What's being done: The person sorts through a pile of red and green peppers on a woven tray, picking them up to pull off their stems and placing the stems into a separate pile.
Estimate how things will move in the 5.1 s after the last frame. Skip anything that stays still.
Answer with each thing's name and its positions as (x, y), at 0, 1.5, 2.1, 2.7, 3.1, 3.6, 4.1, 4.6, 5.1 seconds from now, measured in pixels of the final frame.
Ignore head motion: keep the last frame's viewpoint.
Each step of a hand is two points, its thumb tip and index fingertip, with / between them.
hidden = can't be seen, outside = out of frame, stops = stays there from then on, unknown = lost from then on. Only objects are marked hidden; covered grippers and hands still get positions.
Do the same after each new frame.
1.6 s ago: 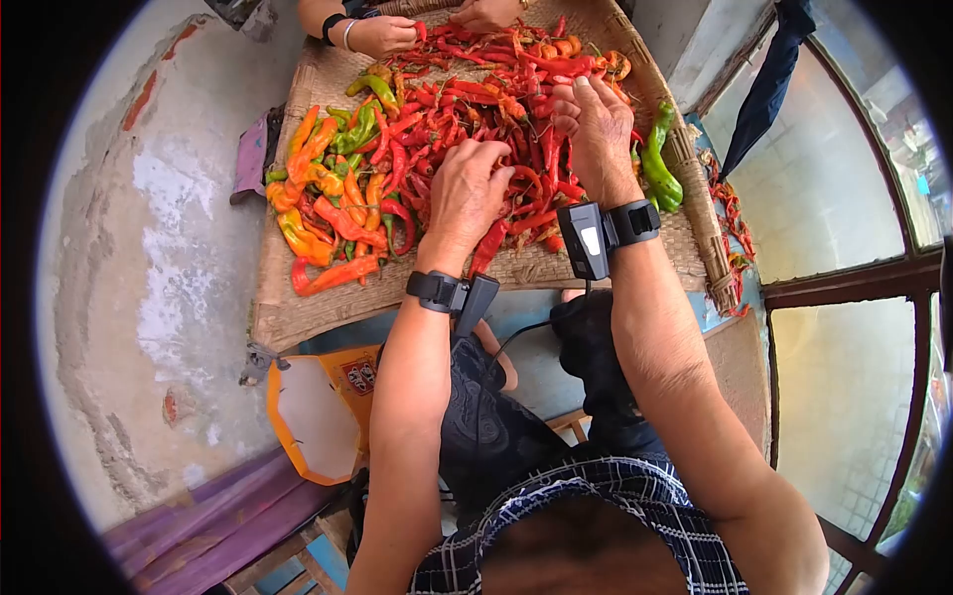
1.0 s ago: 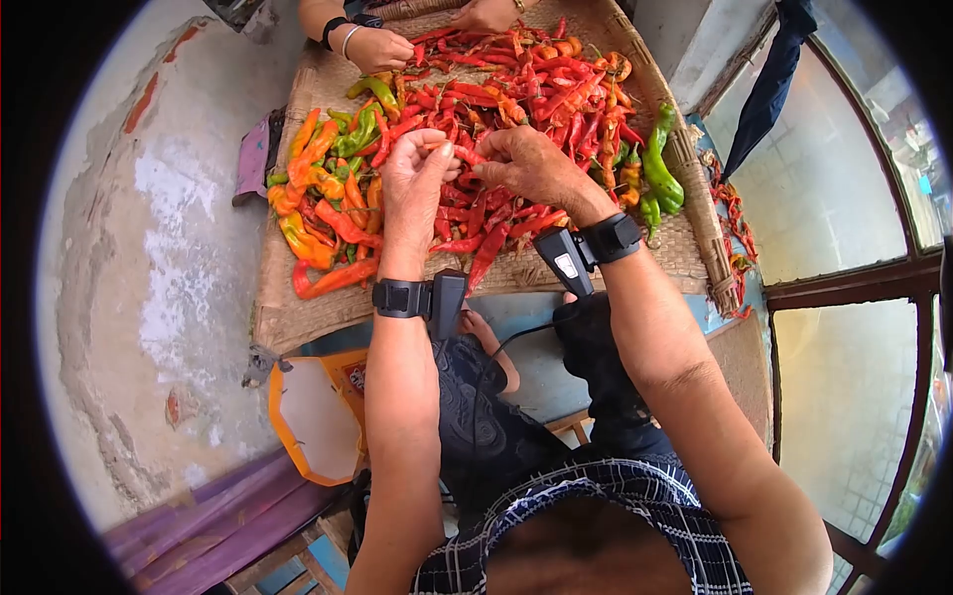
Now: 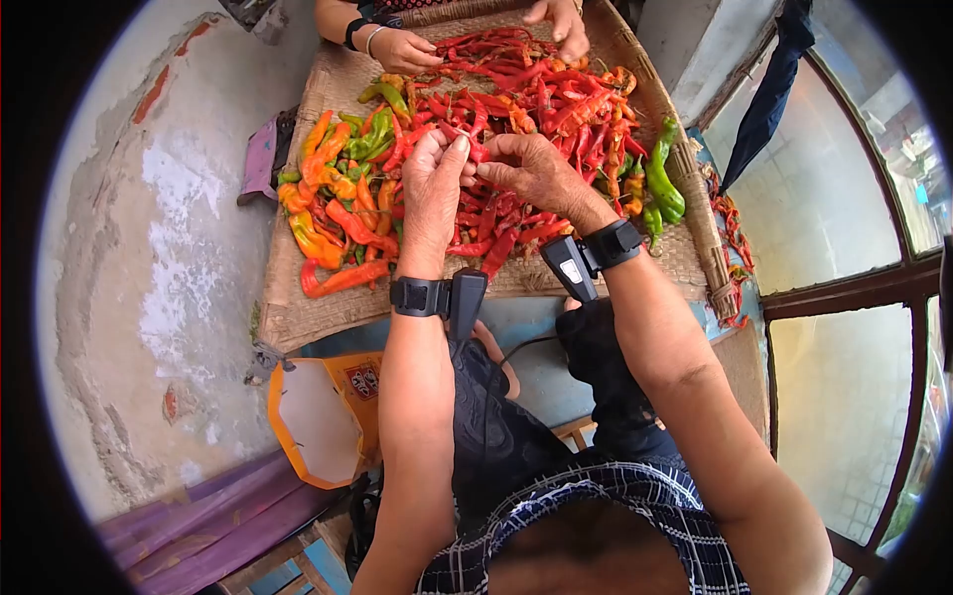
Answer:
orange-red pepper: hidden (479, 145) (511, 116) hidden hidden hidden hidden hidden hidden
dark red pepper: hidden hidden hidden (486, 159) (508, 140) hidden hidden hidden hidden
left hand: (461, 135)/(468, 138) (482, 169)/(480, 149) (457, 171)/(453, 152) (487, 169)/(480, 148) (483, 177)/(476, 168) (480, 155)/(481, 142) (491, 171)/(488, 144) (457, 142)/(452, 135) (424, 140)/(439, 130)
right hand: (479, 170)/(479, 166) (509, 148)/(523, 164) (511, 157)/(526, 160) (499, 164)/(499, 142) (529, 131)/(529, 131) (485, 171)/(488, 170) (572, 108)/(573, 110) (494, 170)/(500, 172) (512, 141)/(522, 105)

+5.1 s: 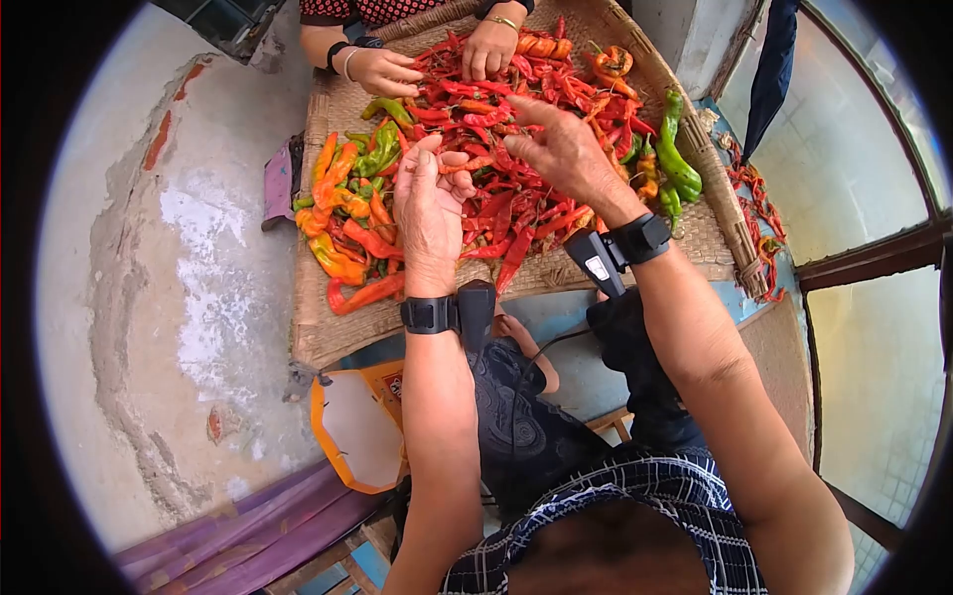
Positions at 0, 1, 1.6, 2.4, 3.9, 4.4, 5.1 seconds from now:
small green pepper: hidden hidden (475, 158) (601, 94) stops
long red pepper: hidden hidden hidden hidden (559, 118) (615, 86) (615, 86)
left hand: (421, 152)/(436, 140) (478, 164)/(475, 155) (429, 152)/(431, 147) (457, 150)/(458, 141) (471, 161)/(457, 143) (468, 158)/(466, 151) (513, 184)/(493, 164)
right hand: (509, 139)/(514, 101) (520, 120)/(518, 114) (485, 168)/(481, 144) (496, 168)/(495, 155) (552, 120)/(544, 123) (582, 108)/(577, 115) (573, 107)/(576, 101)

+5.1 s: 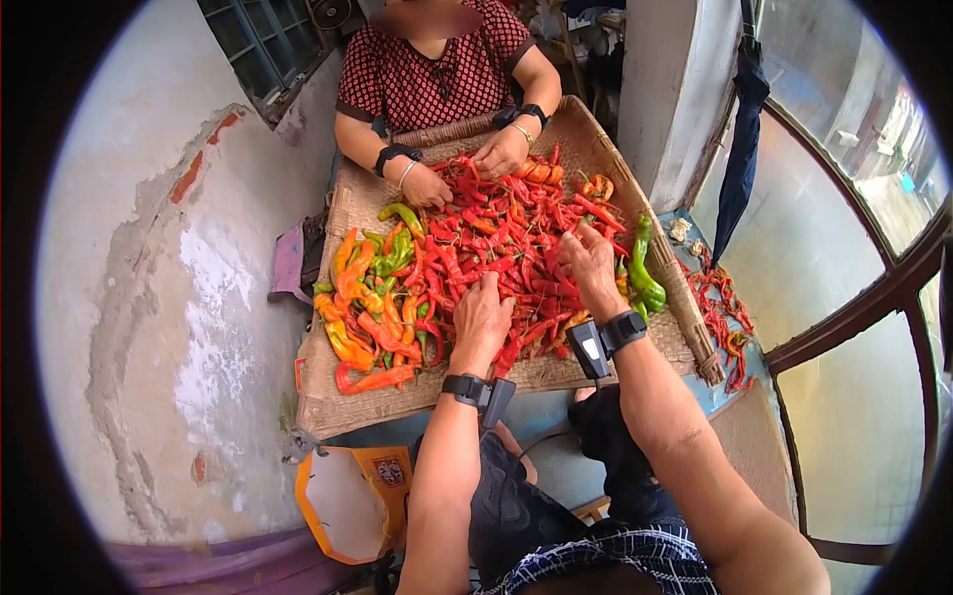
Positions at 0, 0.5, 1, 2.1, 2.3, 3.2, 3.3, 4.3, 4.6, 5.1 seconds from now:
red pepper: hidden hidden hidden hidden hidden (526, 269) (576, 210) hidden hidden hidden
large red pepper: hidden hidden hidden hidden hidden hidden hidden (576, 207) (614, 212) (614, 212)
left hand: (508, 298)/(493, 279) (504, 273)/(500, 264) (471, 272)/(473, 266) (497, 278)/(492, 264) (445, 267)/(433, 258) (510, 285)/(508, 270) (500, 280)/(497, 270) (504, 284)/(501, 273) (537, 328)/(544, 310) (509, 280)/(506, 276)
right hand: (561, 233)/(564, 227) (515, 277)/(510, 265) (512, 280)/(510, 275) (537, 307)/(540, 313) (544, 264)/(543, 270) (542, 245)/(539, 252) (590, 210)/(583, 205) (599, 214)/(592, 217) (574, 245)/(566, 242) (536, 289)/(535, 277)

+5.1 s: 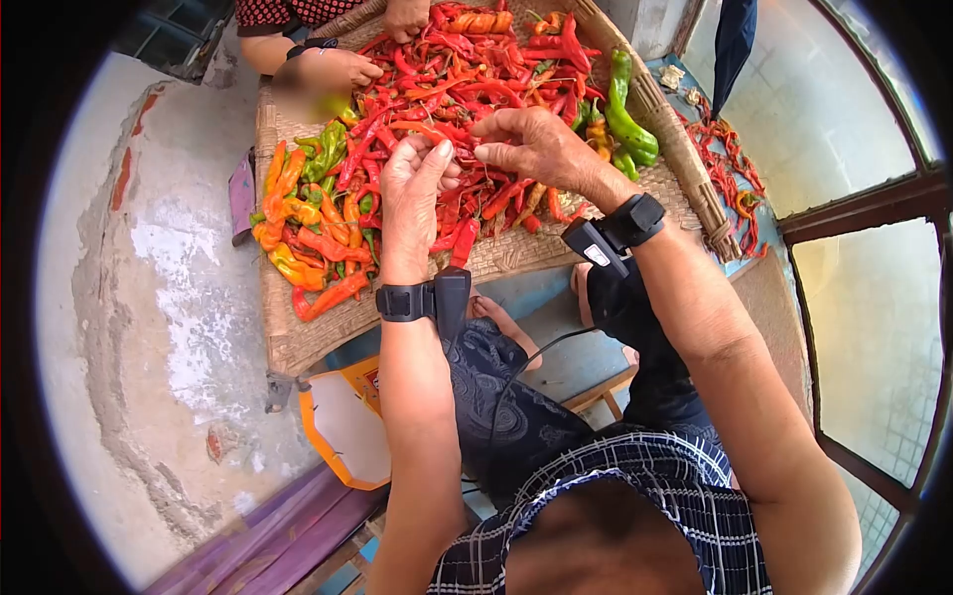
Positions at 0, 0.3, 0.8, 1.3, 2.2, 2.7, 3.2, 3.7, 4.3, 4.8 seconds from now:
curved orange-red pepper: (423, 131) (450, 131) (479, 144) hidden hidden hidden hidden hidden hidden hidden
red pepper: hidden hidden hidden hidden hidden (456, 168) (489, 86) hidden hidden hidden
tapered orange-red pepper: hidden hidden hidden hidden hidden hidden hidden (461, 169) (484, 135) (495, 136)
left hand: (442, 143)/(441, 138) (458, 137)/(470, 147) (457, 180)/(449, 164) (454, 149)/(446, 141) (429, 149)/(432, 148) (441, 162)/(447, 155) (457, 197)/(443, 191) (429, 153)/(423, 137) (441, 175)/(437, 165) (442, 173)/(434, 161)
right hand: (478, 147)/(479, 132) (472, 162)/(479, 143) (503, 148)/(483, 122) (503, 105)/(508, 92) (514, 85)/(508, 89) (473, 180)/(483, 180) (504, 102)/(501, 108) (459, 185)/(466, 180) (497, 123)/(497, 108) (493, 149)/(496, 142)

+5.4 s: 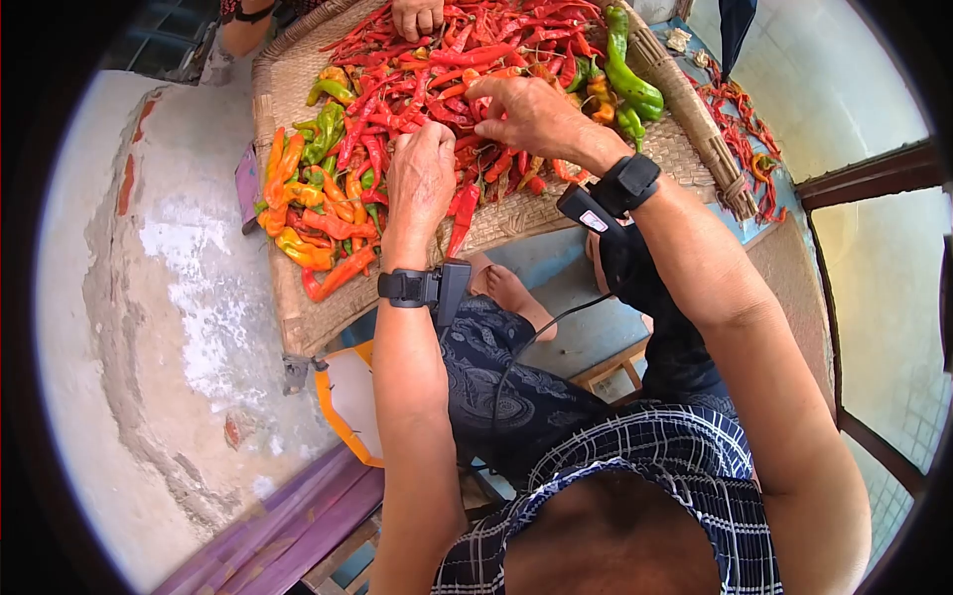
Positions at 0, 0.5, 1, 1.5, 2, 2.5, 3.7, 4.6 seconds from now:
long orange-red pepper: hidden (465, 130) (501, 22) hidden hidden hidden hidden hidden
long wrinkled red pepper: hidden hidden hidden (434, 152) (445, 124) (430, 80) hidden hidden
bent orange-red pepper: hidden hidden hidden hidden hidden (475, 143) (463, 93) hidden
left hand: (451, 149)/(450, 142) (455, 142)/(446, 131) (415, 152)/(410, 148) (432, 166)/(425, 155) (422, 155)/(412, 153) (481, 151)/(469, 160) (462, 127)/(456, 126) (438, 191)/(429, 182)
right hand: (482, 122)/(475, 102) (468, 143)/(464, 123) (544, 23)/(539, 22) (454, 146)/(446, 118) (481, 91)/(490, 94) (479, 68)/(480, 78) (502, 76)/(505, 77) (469, 115)/(466, 101)

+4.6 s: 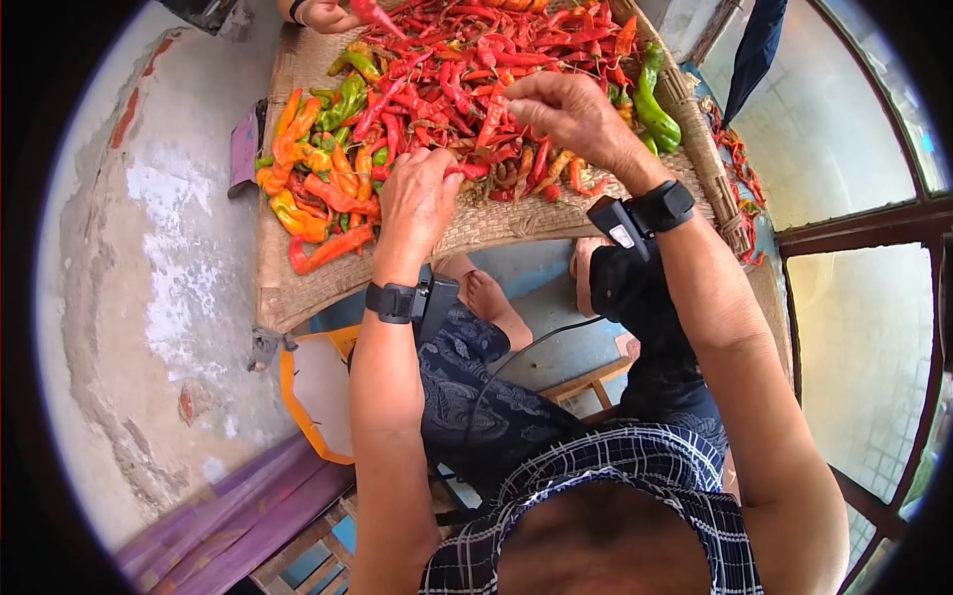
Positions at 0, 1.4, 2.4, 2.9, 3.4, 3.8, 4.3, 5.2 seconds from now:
shriveled brownish pepper: hidden (464, 144) (492, 105) hidden hidden hidden hidden hidden
left hand: (457, 180)/(449, 169) (473, 144)/(465, 134) (459, 133)/(454, 121) (484, 125)/(478, 119) (441, 116)/(436, 112) (472, 137)/(466, 129) (481, 118)/(481, 117) (462, 112)/(461, 111)
right hand: (512, 111)/(507, 98) (488, 148)/(483, 129) (513, 88)/(517, 92) (526, 104)/(516, 66) (518, 109)/(523, 107) (555, 62)/(554, 52) (494, 142)/(498, 134) (507, 133)/(505, 113)

